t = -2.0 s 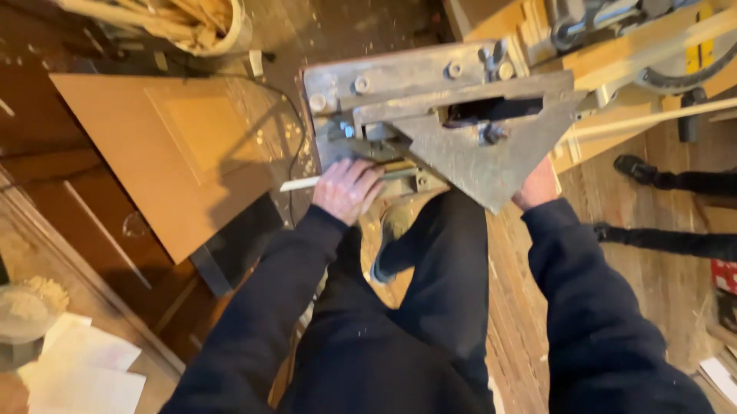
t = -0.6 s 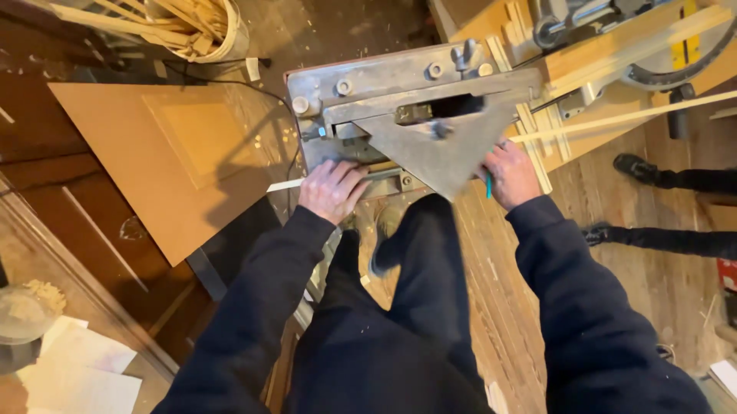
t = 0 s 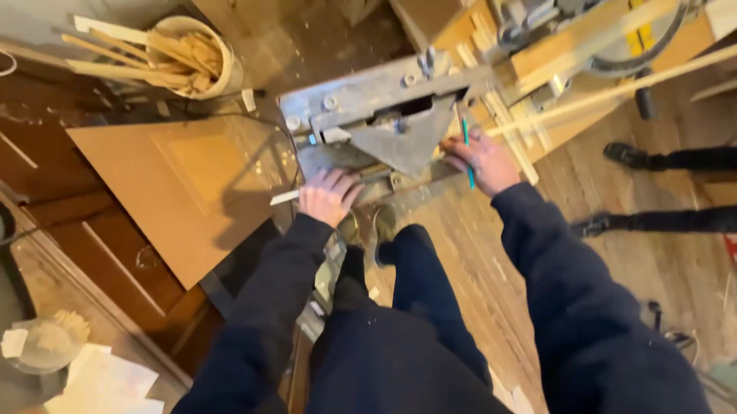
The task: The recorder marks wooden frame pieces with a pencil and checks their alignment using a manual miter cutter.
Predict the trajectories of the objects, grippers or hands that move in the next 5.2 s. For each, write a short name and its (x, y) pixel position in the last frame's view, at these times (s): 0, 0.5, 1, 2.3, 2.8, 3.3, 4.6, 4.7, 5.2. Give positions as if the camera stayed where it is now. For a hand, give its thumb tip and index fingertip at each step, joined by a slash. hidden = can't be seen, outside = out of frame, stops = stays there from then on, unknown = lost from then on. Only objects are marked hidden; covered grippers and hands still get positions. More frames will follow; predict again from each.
teal pencil: (469, 153) (476, 176) (466, 168) (714, 213) outside (600, 171) (511, 131) stops
long wooden strip: (582, 101) (598, 138) (607, 137) (720, 164) outside (645, 128) (612, 115) stops
short mitered wooden piece: (311, 190) (313, 202) (319, 202) (310, 208) (308, 209) (310, 209) (331, 193) stops
miter cutter's triangular blade head: (403, 138) (403, 138) (403, 138) (403, 138) (403, 138) (403, 138) (431, 148) stops
left hand: (359, 181)/(354, 173) (365, 206)/(361, 196) (361, 197)/(358, 188) (356, 198)/(352, 190) (358, 199)/(353, 193) (361, 201)/(356, 193) (370, 193)/(367, 184) (369, 191)/(368, 182) (367, 191)/(368, 177)
right hand: (451, 151)/(450, 139) (457, 169)/(451, 157) (447, 180)/(449, 162) (671, 206)/(676, 197) (712, 165)/(721, 164) (584, 171)/(586, 162) (469, 132)/(483, 122) (470, 131)/(483, 120) (481, 129)/(484, 118)

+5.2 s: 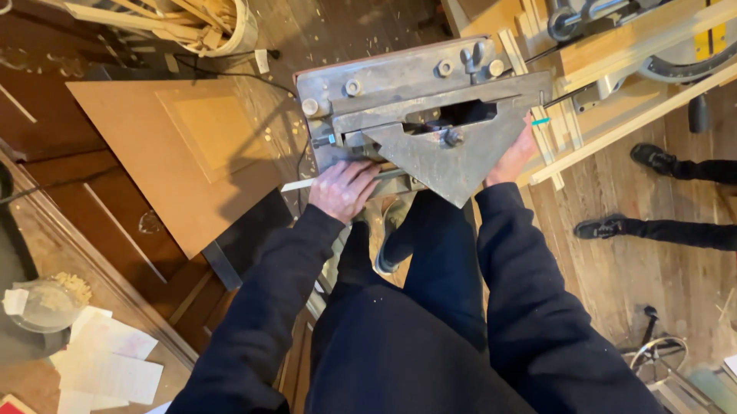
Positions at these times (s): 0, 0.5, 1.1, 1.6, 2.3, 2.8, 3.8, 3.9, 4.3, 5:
teal pencil: (539, 122) (518, 129) (539, 125) stops
miter cutter's triangular blade head: (454, 145) (438, 139) (452, 142) (448, 138) (447, 136) (454, 142) (448, 140) (456, 143) (455, 143) (450, 140)

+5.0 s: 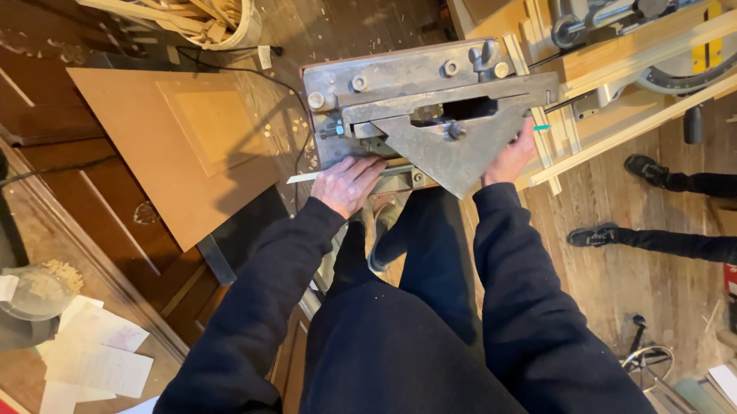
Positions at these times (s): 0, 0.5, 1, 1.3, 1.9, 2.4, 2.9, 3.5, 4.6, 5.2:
teal pencil: (539, 128) (525, 132) (539, 130) (539, 127) (522, 125) (514, 140) (512, 137) (533, 100) outside (657, 191)
short mitered wooden piece: (337, 173) (336, 173) (336, 174) (336, 172) (340, 168) (340, 184) (345, 193) (378, 277) (663, 214) (640, 132)
miter cutter's triangular blade head: (455, 138) (448, 140) (458, 141) (456, 138) (447, 134) (465, 152) (476, 160) stops
left hand: (373, 179)/(381, 163) (374, 178)/(381, 163) (370, 178)/(382, 162) (371, 178)/(380, 163) (375, 183)/(382, 166) (380, 187)/(383, 170) (371, 190)/(374, 176) (379, 277)/(381, 263) (656, 287)/(651, 200) (659, 218)/(672, 125)
right hand: (500, 121)/(508, 114) (502, 118)/(507, 120) (500, 123)/(517, 108) (500, 123)/(513, 109) (508, 108)/(507, 115) (503, 126)/(503, 127) (498, 125)/(500, 123) (516, 103)/(528, 94) (617, 320)/(694, 306) (568, 209)/(610, 129)

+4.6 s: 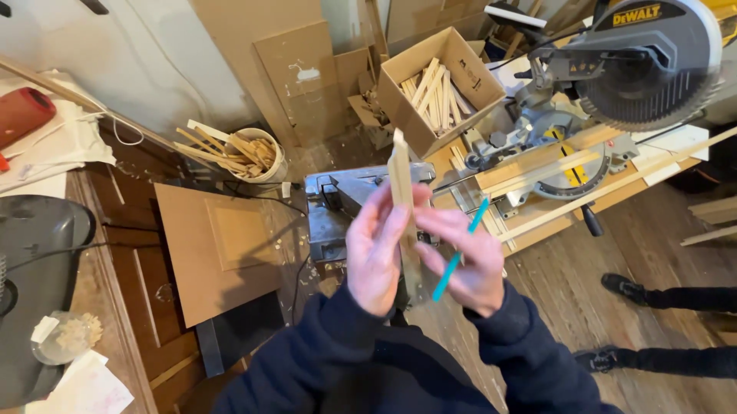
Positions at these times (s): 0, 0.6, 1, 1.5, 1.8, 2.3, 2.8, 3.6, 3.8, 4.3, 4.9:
teal pencil: (461, 250) (439, 196) (433, 202) (421, 204) (424, 199) (496, 185) (485, 103) (572, 256) (560, 229) (596, 232) (591, 317)
long wooden strip: (608, 187) (608, 187) (608, 187) (608, 187) (608, 187) (608, 187) (608, 187) (608, 188) (608, 196) (638, 195) (587, 313)
short mitered wooden piece: (401, 182) (403, 161) (400, 175) (385, 181) (375, 166) (456, 147) (477, 86) (545, 238) (534, 222) (565, 240) (546, 322)
left hand: (401, 208)/(408, 183) (398, 182)/(398, 151) (398, 195)/(396, 165) (387, 200)/(385, 169) (380, 184)/(381, 154) (384, 213)/(359, 154) (390, 307)/(399, 294) (487, 271)/(489, 235) (480, 266)/(481, 247) (514, 261)/(515, 237) (449, 354)/(443, 341)
right hand: (417, 250)/(420, 217) (399, 207)/(412, 170) (392, 216)/(407, 180) (380, 217)/(390, 193) (380, 212)/(394, 187) (460, 187)/(465, 172) (471, 99)/(476, 101) (553, 258)/(561, 246) (546, 239)/(546, 218) (580, 236)/(572, 221) (565, 314)/(555, 292)

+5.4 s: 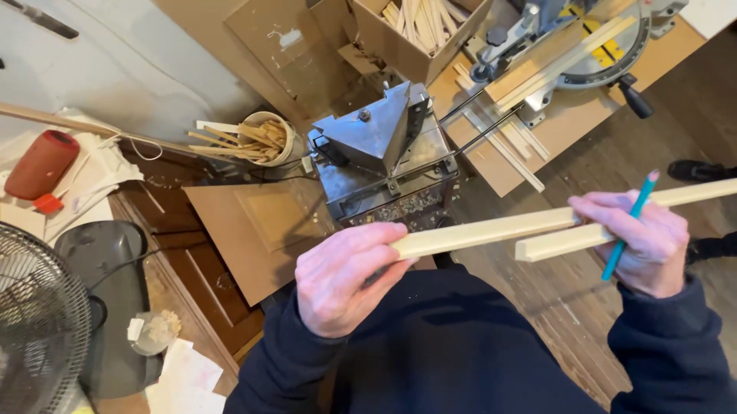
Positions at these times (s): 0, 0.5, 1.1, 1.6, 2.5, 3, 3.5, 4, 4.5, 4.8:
teal pencil: (630, 225) (534, 269) (521, 266) (507, 243) (474, 290) (459, 297) (449, 291) (460, 312) (471, 326) (475, 327)
long wooden strip: (570, 216) (430, 246) (401, 276) (404, 274) (411, 282) (350, 222) (339, 242) (334, 272) (353, 311) (354, 320)
short mitered wooden piece: (570, 240) (502, 273) (496, 216) (467, 266) (399, 278) (389, 261) (370, 266) (370, 297) (382, 334) (386, 343)
left hand: (413, 252)/(388, 245) (378, 241)/(381, 215) (297, 200)/(327, 211) (304, 199)/(331, 213) (335, 211)/(351, 214) (307, 208)/(336, 208) (306, 237)/(333, 238) (307, 287)/(335, 277) (326, 336)/(349, 321) (324, 356)/(351, 330)
right hand: (580, 222)/(577, 200) (496, 288)/(487, 264) (492, 236)/(470, 217) (462, 251)/(440, 224) (439, 292)/(411, 270) (409, 283)/(412, 267) (396, 276)/(401, 272) (397, 297)/(407, 297) (397, 320)/(417, 315) (404, 328)/(426, 318)

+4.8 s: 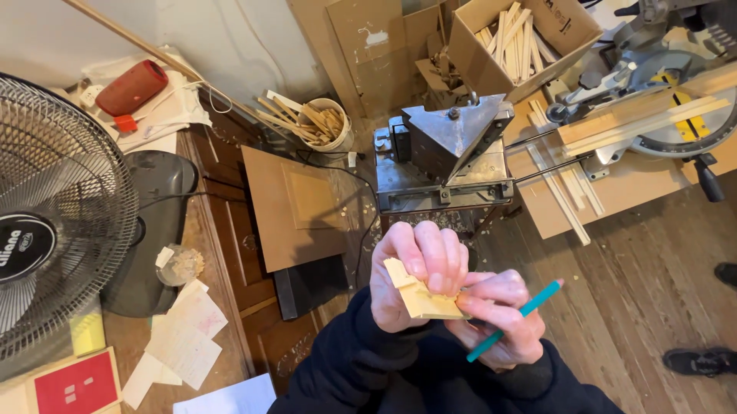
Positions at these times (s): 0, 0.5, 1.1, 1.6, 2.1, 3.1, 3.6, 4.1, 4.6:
teal pencil: (515, 321) (510, 323) (507, 325) (494, 320) (461, 335) (429, 328) stops
long wooden strip: (405, 278) (415, 265) (422, 261) (408, 258) (369, 274) (346, 277) stops
short mitered wooden piece: (433, 305) (436, 296) (426, 288) (408, 284) (372, 300) (341, 300) stops
left hand: (391, 283)/(415, 273) (395, 278)/(421, 258) (419, 305)/(389, 247) (400, 299)/(376, 251) (355, 325)/(325, 275) (309, 320)/(301, 274) (311, 321)/(313, 269) (307, 323)/(307, 275) (310, 322)/(301, 278)
right hand: (440, 309)/(469, 299) (446, 320)/(465, 298) (431, 313)/(460, 288) (429, 314)/(448, 287) (406, 326)/(420, 297) (379, 323)/(390, 302) stops

